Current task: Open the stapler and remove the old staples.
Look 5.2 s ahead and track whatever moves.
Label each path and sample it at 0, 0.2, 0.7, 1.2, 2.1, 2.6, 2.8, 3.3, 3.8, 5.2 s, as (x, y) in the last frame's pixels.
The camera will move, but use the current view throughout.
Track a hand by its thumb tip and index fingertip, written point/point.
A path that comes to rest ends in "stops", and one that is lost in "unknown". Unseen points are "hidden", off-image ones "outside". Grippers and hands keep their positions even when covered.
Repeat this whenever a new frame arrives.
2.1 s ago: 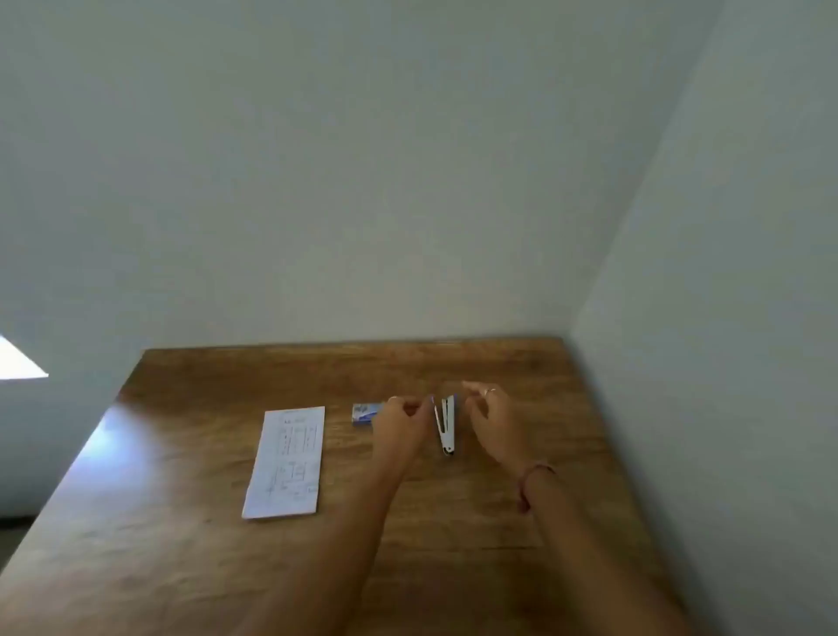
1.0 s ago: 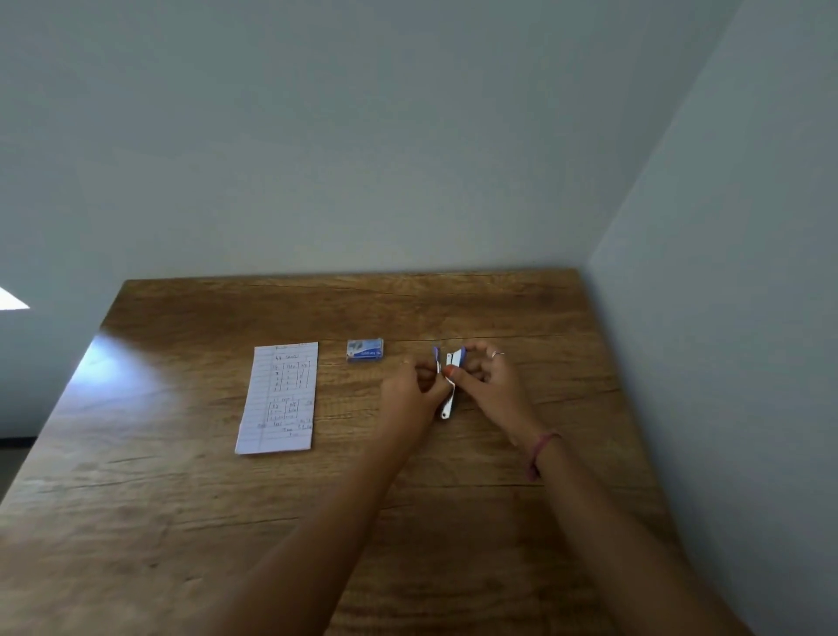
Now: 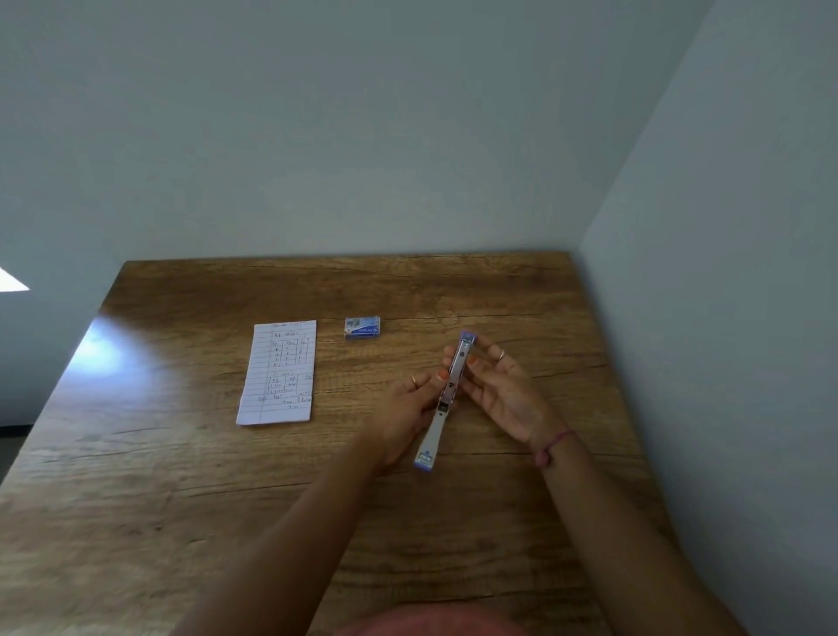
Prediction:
silver stapler with blue tips: (445, 400) (442, 400) (436, 374) (451, 390) (415, 356) (406, 358) (431, 381) (424, 372) (454, 370) (449, 383)
left hand: (444, 376)/(461, 380) (444, 382)/(460, 374) (446, 375)/(457, 366) (427, 363)/(443, 355) (420, 368)/(432, 356) (418, 369)/(421, 358) (412, 365)/(414, 355) (401, 369)/(397, 352) (435, 405)/(441, 373) (453, 368)/(466, 374)
right hand: (468, 359)/(459, 335) (458, 356)/(456, 337) (440, 344)/(439, 336) (429, 351)/(426, 349) (409, 360)/(419, 355) (411, 354)/(417, 352) (439, 343)/(432, 334) (488, 369)/(497, 365) (477, 325)/(445, 335) (461, 322)/(447, 326)

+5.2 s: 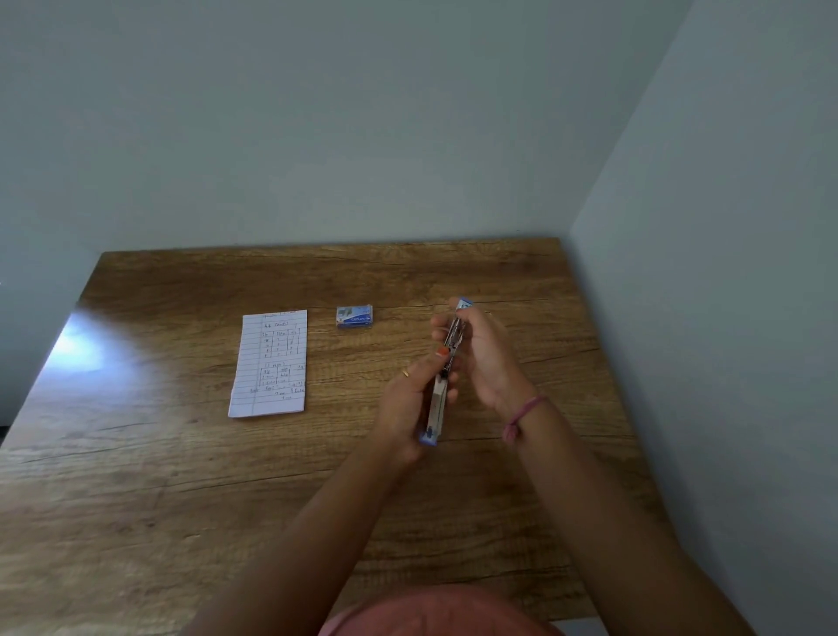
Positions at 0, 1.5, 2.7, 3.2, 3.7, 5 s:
silver stapler with blue tips: (445, 368) (441, 375) (431, 378) stops
left hand: (449, 353)/(462, 360) (440, 365)/(451, 365) stops
right hand: (455, 308)/(442, 312) (449, 321)/(427, 319) (437, 347)/(419, 342) (432, 347)/(414, 351) (430, 344)/(413, 342) (442, 340)/(420, 343)

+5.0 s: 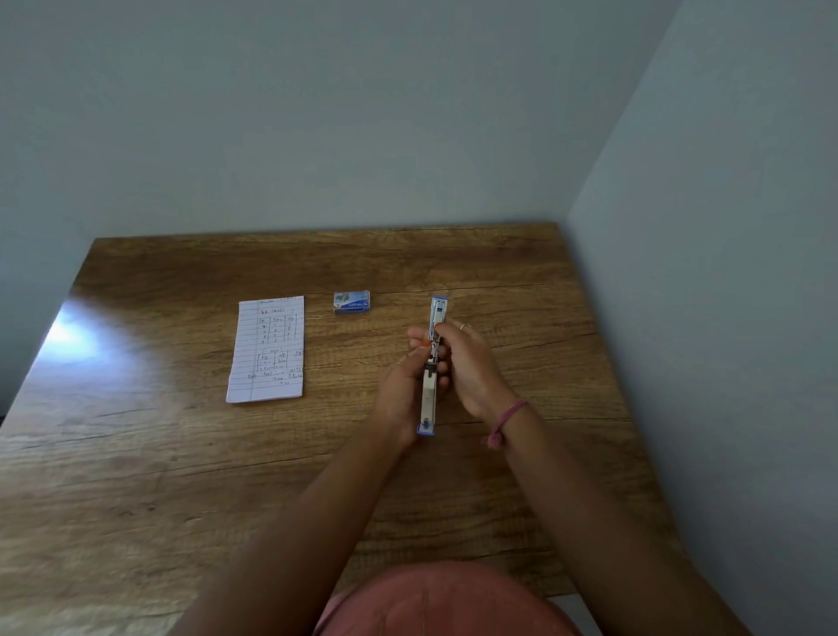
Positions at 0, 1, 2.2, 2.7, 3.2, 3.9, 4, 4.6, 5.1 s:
left hand: (433, 348)/(450, 352) (434, 347)/(446, 346) (435, 347)/(450, 344) (431, 342)/(453, 342) (433, 341)/(449, 342) (433, 337)/(451, 336) (435, 329)/(452, 331) (436, 338)/(448, 339) (436, 340)/(449, 339)
right hand: (440, 324)/(418, 328) (440, 311)/(420, 321) (437, 331)/(415, 331) (438, 334)/(440, 319) (444, 335)/(437, 336) (440, 332)/(433, 331) (440, 330)/(429, 331) (442, 340)/(431, 341) (441, 346)/(434, 349)

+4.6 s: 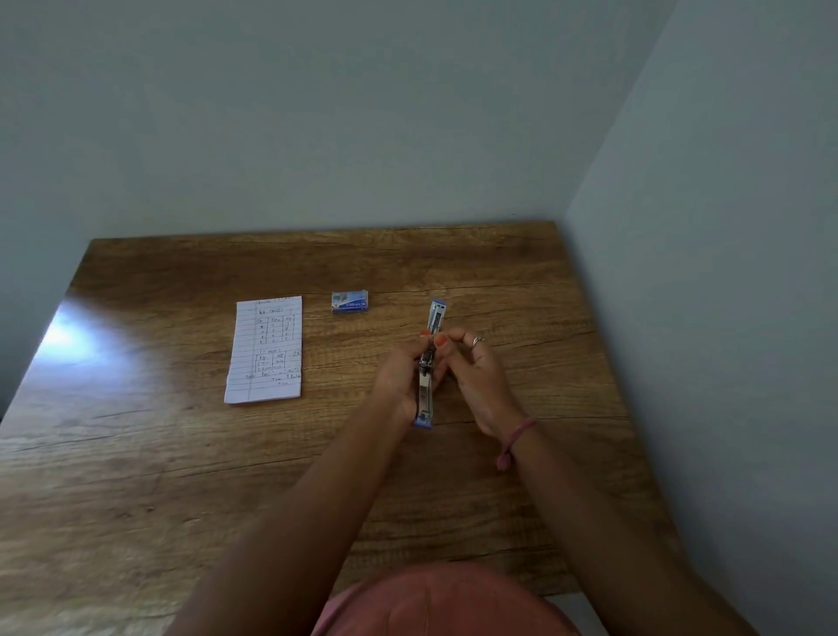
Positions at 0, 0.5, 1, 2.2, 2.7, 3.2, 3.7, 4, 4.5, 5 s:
silver stapler with blue tips: (427, 363) (428, 364) (422, 360) (426, 365) (425, 359) (403, 346) (417, 341) (395, 333) (404, 347) (410, 337)
left hand: (434, 338)/(446, 338) (434, 340)/(447, 338) (432, 332)/(444, 335) (433, 335)/(445, 339) (429, 338)/(444, 340) (408, 333)/(415, 327) (412, 347)/(413, 329) (397, 334)/(397, 324) (405, 335)/(414, 337) (391, 328)/(409, 333)
right hand: (440, 340)/(429, 341) (439, 346)/(432, 349) (451, 327)/(444, 324) (433, 330)/(444, 305) (458, 327)/(444, 324) (473, 329)/(457, 325) (485, 327)/(474, 318) (483, 326)/(471, 318) (446, 312)/(443, 287) (451, 301)/(447, 290)

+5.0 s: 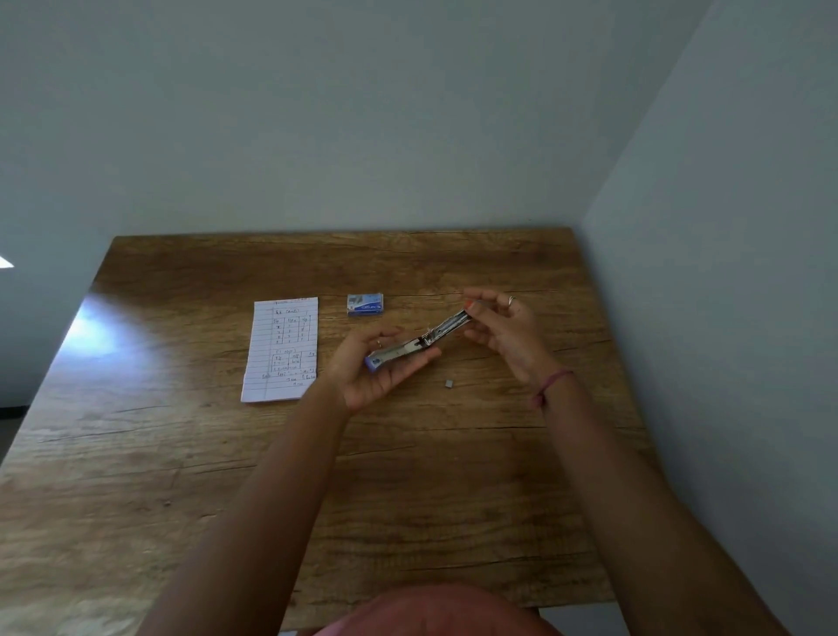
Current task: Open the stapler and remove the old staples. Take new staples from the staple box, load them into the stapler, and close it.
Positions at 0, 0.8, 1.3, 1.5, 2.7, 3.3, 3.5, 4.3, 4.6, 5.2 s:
silver stapler with blue tips: (424, 341) (460, 301) stops
small blue staple box: (365, 304) (365, 304) (365, 304) (365, 304) (368, 305) (372, 346) (370, 355) (353, 370) stops
left hand: (406, 332)/(424, 337) (401, 344)/(408, 332) (398, 348)/(405, 339) (397, 348)/(405, 338) (365, 312)/(359, 292) (367, 362)/(359, 340) (361, 368)/(354, 345) (349, 379)/(354, 348) stops
right hand: (467, 307)/(463, 295) (484, 327)/(494, 321) (479, 337)/(489, 328) (476, 339)/(490, 327) (390, 315)/(385, 289) (396, 354)/(389, 331) (398, 363)/(391, 341) (379, 355)/(379, 350) (374, 359)/(387, 358) (400, 355)/(401, 363)

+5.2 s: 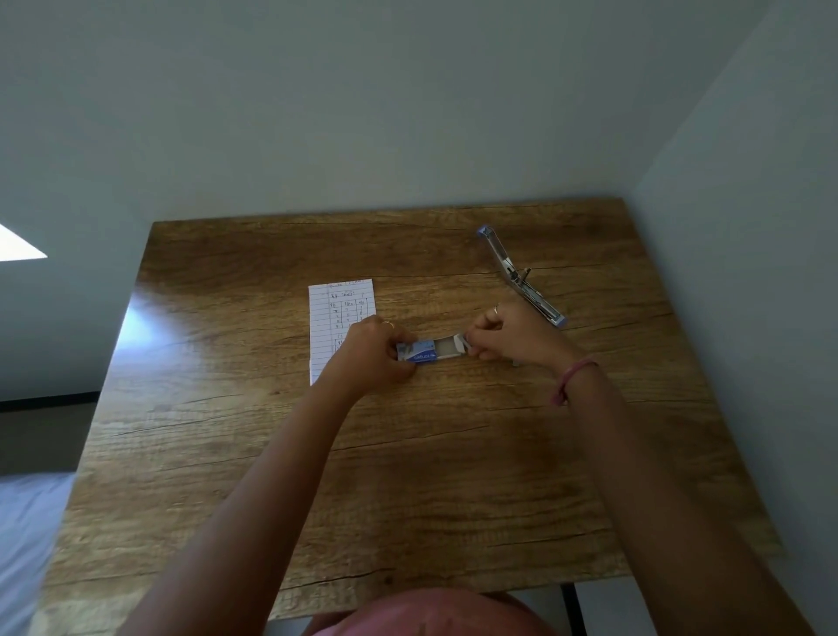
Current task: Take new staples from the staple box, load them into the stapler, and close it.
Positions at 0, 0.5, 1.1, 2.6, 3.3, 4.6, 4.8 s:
small blue staple box: (422, 350) (421, 346) (421, 345) (422, 345) (421, 328) (416, 299) (416, 299)
strip of new staples: hidden (462, 332) (474, 331) hidden (474, 331) (585, 329) (586, 329)
left hand: (415, 360)/(413, 332) (416, 356)/(412, 327) (416, 356)/(414, 325) (418, 355)/(415, 326) (421, 335)/(412, 313) (511, 249)/(497, 262) (510, 251)/(509, 259)
right hand: (465, 336)/(466, 344) (462, 326)/(460, 330) (498, 320)/(493, 320) (459, 349)/(449, 323) (483, 338)/(485, 321) (586, 338)/(587, 321) (587, 338)/(589, 322)

